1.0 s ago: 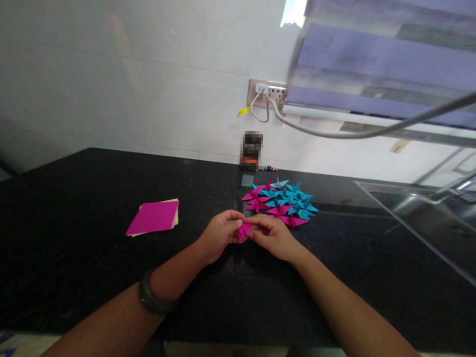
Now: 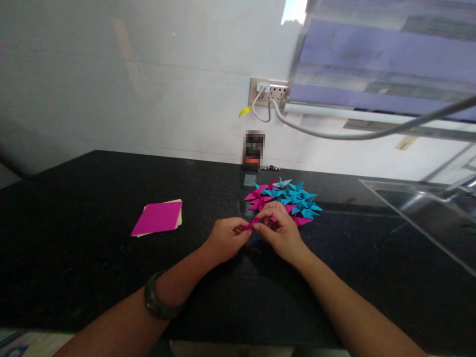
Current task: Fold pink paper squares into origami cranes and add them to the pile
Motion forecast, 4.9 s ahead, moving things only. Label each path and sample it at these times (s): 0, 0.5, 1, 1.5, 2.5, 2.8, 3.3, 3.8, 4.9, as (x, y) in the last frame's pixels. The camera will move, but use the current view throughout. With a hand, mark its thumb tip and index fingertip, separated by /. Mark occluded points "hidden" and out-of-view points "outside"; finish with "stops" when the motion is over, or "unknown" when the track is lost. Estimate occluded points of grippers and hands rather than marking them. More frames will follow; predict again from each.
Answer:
magenta origami crane: (252, 224) (251, 227) (249, 223) (247, 222) (256, 214) (248, 218) (252, 228) (246, 238) (244, 236)
left hand: (252, 231)/(253, 233) (252, 229)/(254, 232) (252, 228)/(252, 228) (253, 224)/(250, 228) (250, 222)/(244, 215) (254, 226)/(252, 226) (253, 227)/(254, 227) (257, 227)/(251, 238) (255, 227)/(251, 233)
right hand: (256, 223)/(256, 220) (255, 226)/(254, 222) (255, 231)/(247, 235) (256, 227)/(252, 222) (258, 219)/(261, 224) (252, 228)/(249, 228) (257, 220)/(252, 220) (256, 231)/(254, 230) (257, 232)/(255, 233)

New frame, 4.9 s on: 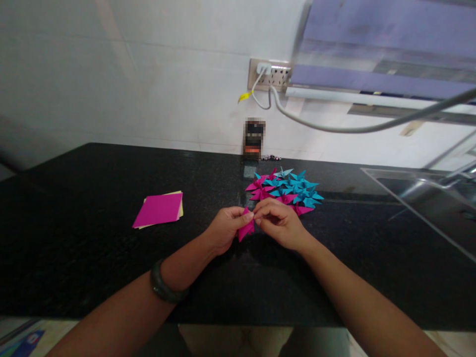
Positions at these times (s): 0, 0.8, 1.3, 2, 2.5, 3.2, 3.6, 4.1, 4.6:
magenta origami crane: (246, 225) (254, 216) (257, 215) (254, 222) (254, 219) (255, 216) (258, 212) (270, 160) (251, 174)
left hand: (257, 215)/(253, 222) (255, 214)/(247, 216) (254, 214)/(247, 222) (257, 226)/(254, 229) (253, 223)/(256, 223) (246, 215)/(245, 217) (242, 204)/(235, 212) stops
right hand: (258, 221)/(256, 221) (255, 212)/(259, 217) (258, 212)/(267, 219) (253, 214)/(264, 224) (254, 221)/(258, 220) (261, 217)/(264, 217) (266, 211)/(268, 216) (280, 161)/(278, 162) (255, 170)/(254, 171)

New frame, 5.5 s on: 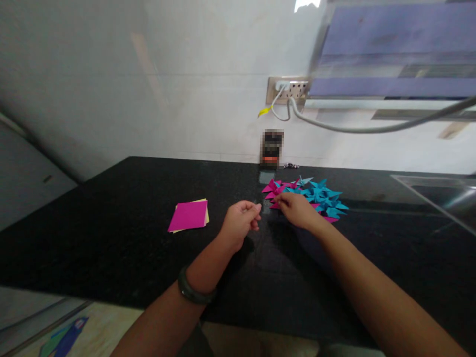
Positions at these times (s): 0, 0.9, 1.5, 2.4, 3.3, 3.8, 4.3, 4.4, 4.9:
magenta paper square: (189, 215) (189, 215) (192, 214) (220, 211) (270, 217) (268, 217) (268, 216) (267, 215) (257, 214)
light pink paper square: hidden hidden hidden (185, 217) (193, 214) (197, 206) stops
left hand: (264, 206)/(259, 213) (200, 226)/(192, 225) (198, 220)/(192, 224) (228, 213)/(222, 216) (198, 229)/(196, 219) (219, 203)/(217, 201) (263, 218)/(261, 214) (262, 214)/(258, 210) (248, 204)/(255, 202)
right hand: (281, 202)/(273, 202) (281, 213)/(273, 212) (280, 215)/(271, 213) (267, 211)/(265, 220) (272, 214)/(276, 222) (272, 214)/(271, 214) (272, 218)/(274, 219) (272, 216)/(273, 217) (271, 224)/(266, 219)

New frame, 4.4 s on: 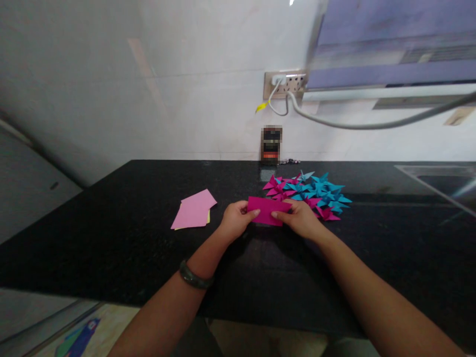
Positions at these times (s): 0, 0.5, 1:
magenta paper square: (267, 211) (256, 211) (263, 209)
left hand: (263, 211)/(259, 207) (248, 201)/(255, 199) (256, 204)/(260, 203)

